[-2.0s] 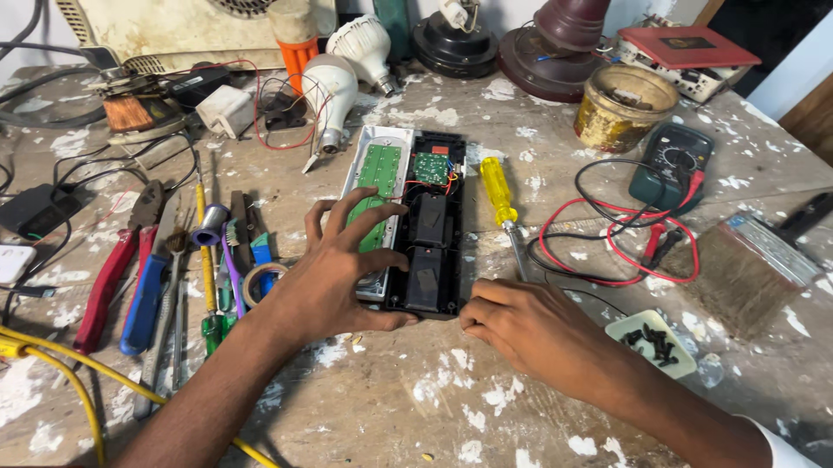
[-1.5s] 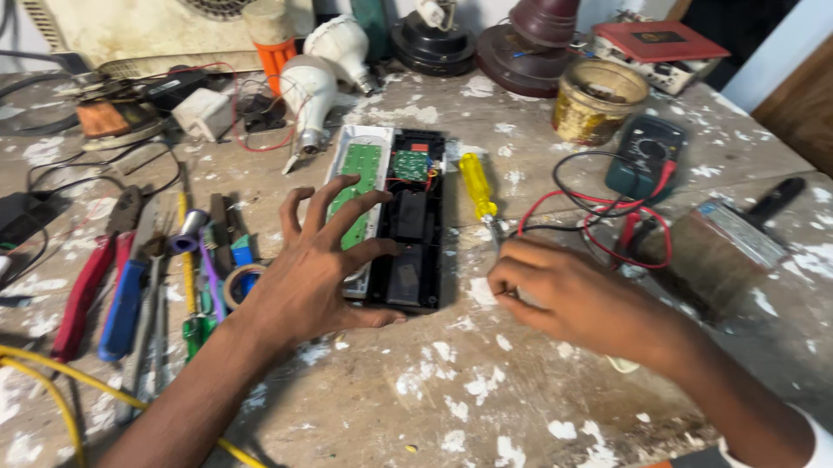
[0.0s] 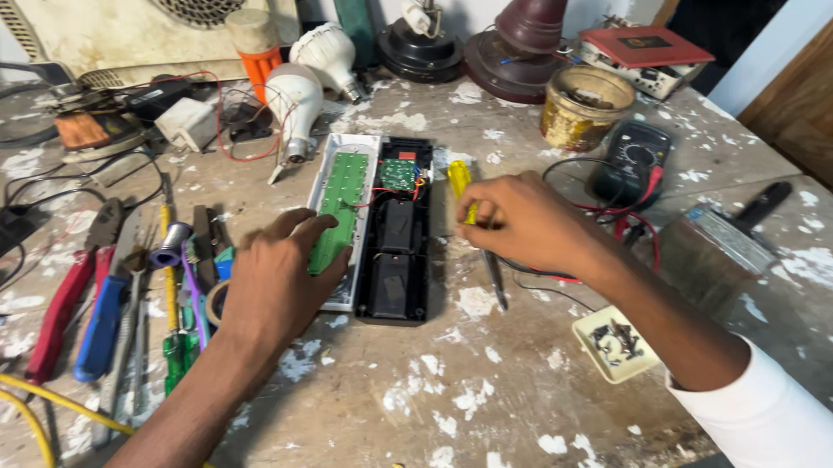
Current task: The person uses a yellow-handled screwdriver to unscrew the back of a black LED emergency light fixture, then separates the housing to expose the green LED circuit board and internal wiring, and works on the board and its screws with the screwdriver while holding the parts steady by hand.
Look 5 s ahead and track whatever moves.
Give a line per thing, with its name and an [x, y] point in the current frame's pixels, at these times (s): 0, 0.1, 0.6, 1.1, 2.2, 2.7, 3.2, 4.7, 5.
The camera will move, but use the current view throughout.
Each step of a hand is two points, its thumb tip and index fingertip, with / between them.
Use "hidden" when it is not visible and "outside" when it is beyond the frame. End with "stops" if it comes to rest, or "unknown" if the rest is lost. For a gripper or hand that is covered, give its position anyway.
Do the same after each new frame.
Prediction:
yellow-handled screwdriver: [474, 224] [466, 213] [466, 213] [466, 213] [466, 213] [466, 213] [466, 213] [474, 146] [424, 159]
white housing half with green LED board: [338, 218] [341, 219] [344, 224] [349, 240] [377, 259] stops
black housing half with batteries: [398, 230] [398, 230] [403, 227] [411, 232] [424, 236] [424, 238] [428, 244] stops
left hand: [344, 251]/[331, 222] [343, 254]/[326, 221] [363, 271]/[331, 224] [376, 286]/[342, 243] [375, 336]/[371, 238] [376, 338]/[375, 223] [379, 327]/[378, 217] [333, 246]/[329, 237] [340, 245]/[331, 243]
right hand: [460, 235]/[461, 218] [435, 238]/[443, 208] [373, 303]/[400, 208] [413, 322]/[386, 239] [422, 329]/[409, 269] [423, 320]/[414, 272] [416, 309]/[417, 266] [485, 120]/[474, 125] [448, 145]/[444, 123]

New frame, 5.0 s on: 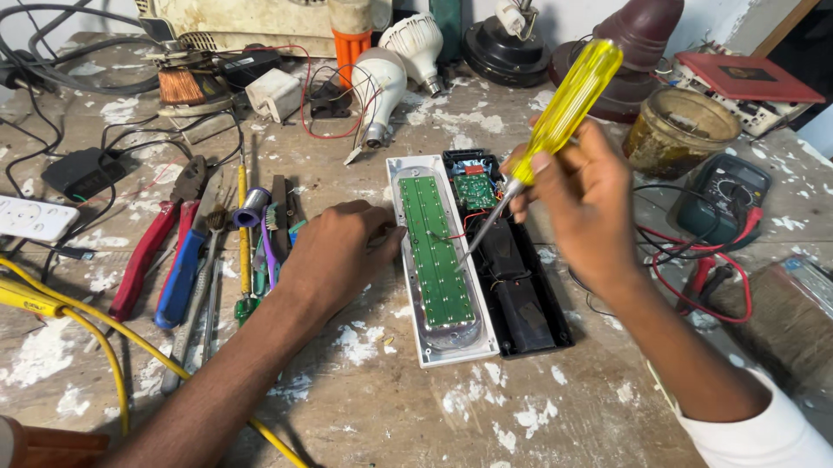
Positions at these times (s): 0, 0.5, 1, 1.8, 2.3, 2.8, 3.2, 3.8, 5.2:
yellow-handled screwdriver: [528, 164] [501, 202] [511, 201] [520, 140] [496, 111] [473, 103] [478, 101] [464, 104] [469, 117]
white housing half with green LED board: [436, 255] [439, 257] [440, 260] [442, 269] stops
left hand: [398, 235]/[388, 232] [403, 241]/[392, 233] [410, 253]/[394, 248] [411, 253]/[393, 251] [412, 250]/[395, 252] [408, 242]/[395, 247] stops
right hand: [536, 152]/[532, 130] [504, 193]/[514, 160] [517, 188]/[528, 163] [530, 132]/[545, 105] [498, 115]/[526, 68] [470, 109]/[492, 85] [474, 111]/[496, 87] [451, 110]/[478, 85] [440, 128]/[452, 117]

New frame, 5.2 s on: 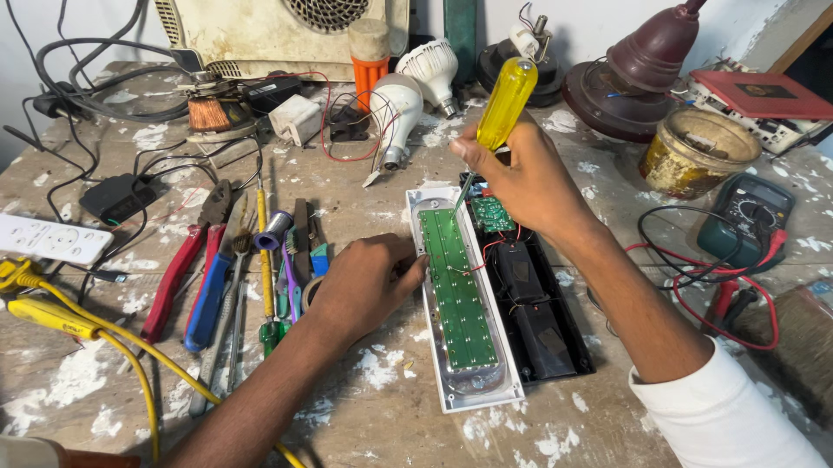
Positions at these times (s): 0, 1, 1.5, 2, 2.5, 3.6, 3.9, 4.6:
yellow-handled screwdriver: [487, 143] [490, 144] [477, 151] [490, 145] [490, 138] [502, 135] [493, 133] [502, 132]
right hand: [456, 151]/[468, 139] [483, 105]/[513, 64] [480, 110]/[476, 71] [490, 109]/[496, 53] [490, 94]/[500, 32] [491, 116]/[538, 34] [486, 127]/[521, 23] [504, 117]/[528, 33]

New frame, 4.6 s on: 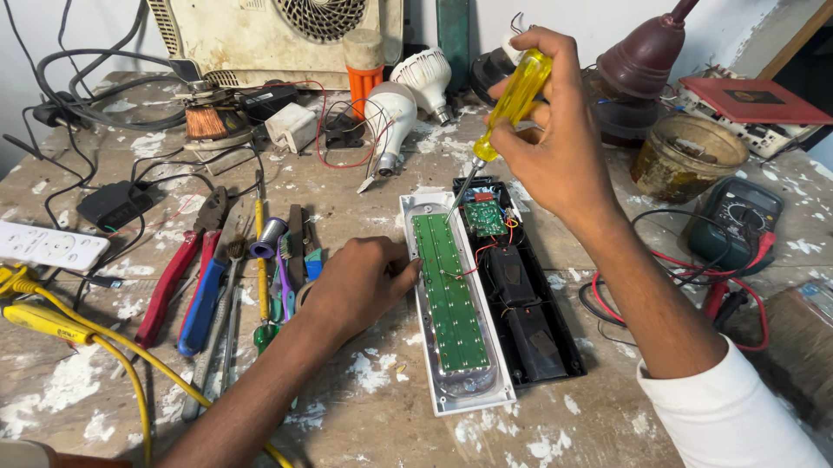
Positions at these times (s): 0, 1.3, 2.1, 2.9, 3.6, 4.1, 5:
yellow-handled screwdriver: [493, 138] [511, 126] [527, 114] [625, 163] [593, 190] [589, 192] [488, 146]
left hand: [415, 268]/[401, 274] [432, 224]/[440, 227] [483, 223]/[481, 218] [651, 417]/[655, 410] [646, 437]/[650, 424] [568, 351]/[580, 344] [410, 241]/[403, 229]
right hand: [496, 123]/[516, 41] [510, 106]/[552, 40] [538, 86]/[593, 14] [668, 124]/[748, 56] [631, 158]/[693, 102] [627, 159]/[676, 111] [507, 120]/[552, 71]

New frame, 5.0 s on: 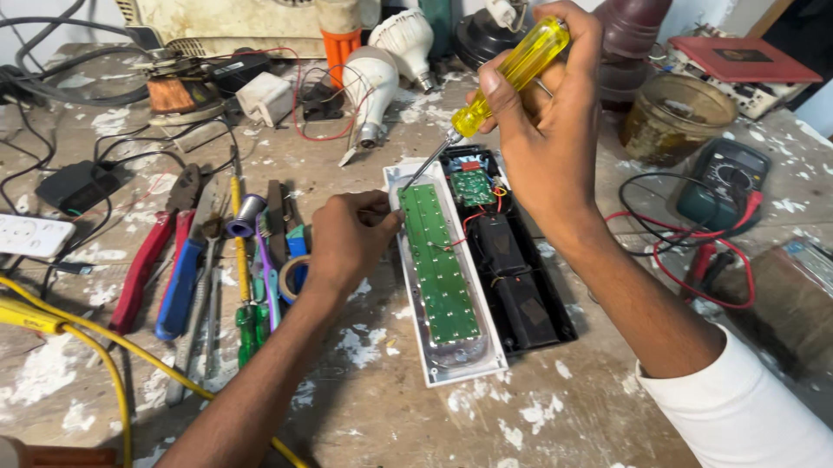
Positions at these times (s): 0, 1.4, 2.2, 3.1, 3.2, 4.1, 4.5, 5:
yellow-handled screwdriver: [474, 112] [436, 107] [443, 104] [427, 106] [428, 106] [432, 107] stops
left hand: [398, 216]/[389, 204] [396, 213]/[389, 216] [396, 212]/[386, 219] [395, 215]/[386, 218] [395, 216]/[384, 220] [399, 219]/[385, 224] [397, 219]/[388, 218] [398, 220]/[390, 216]
right hand: [493, 83]/[539, 27] [433, 71]/[471, 3] [440, 64]/[472, 1] [419, 82]/outside [421, 77]/[455, 3] [416, 104]/outside [411, 108]/[444, 25] [416, 103]/[437, 11]

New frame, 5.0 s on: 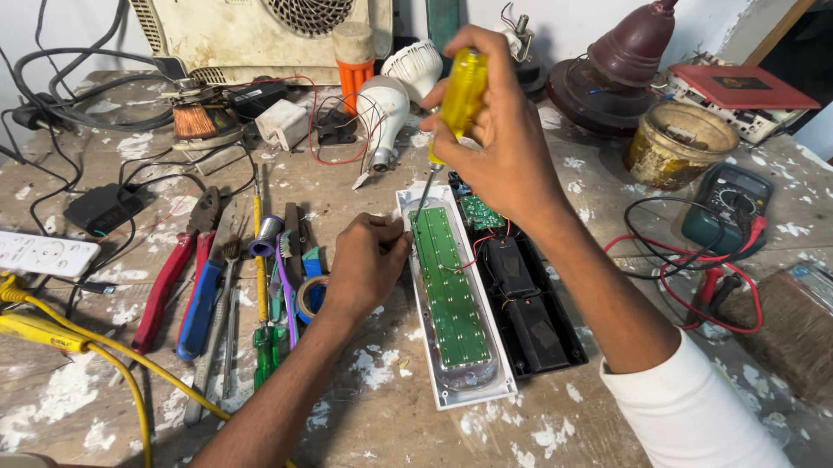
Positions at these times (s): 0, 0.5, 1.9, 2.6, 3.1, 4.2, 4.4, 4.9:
yellow-handled screwdriver: [445, 138] [447, 134] [446, 138] [448, 131] [441, 130] [461, 119] stops
left hand: [407, 240]/[399, 235] [408, 239]/[403, 233] [407, 216]/[415, 202] [406, 214]/[415, 204] [408, 214]/[414, 209] [406, 213]/[411, 202] [409, 215]/[414, 197] [420, 211]/[415, 200]
right hand: [428, 130]/[449, 46] [435, 99]/[465, 13] [428, 100]/[470, 42] [444, 108]/[478, 28] [436, 110]/[461, 10] [458, 85]/[497, 18] [470, 82]/[514, 11] [463, 80]/[504, 15]

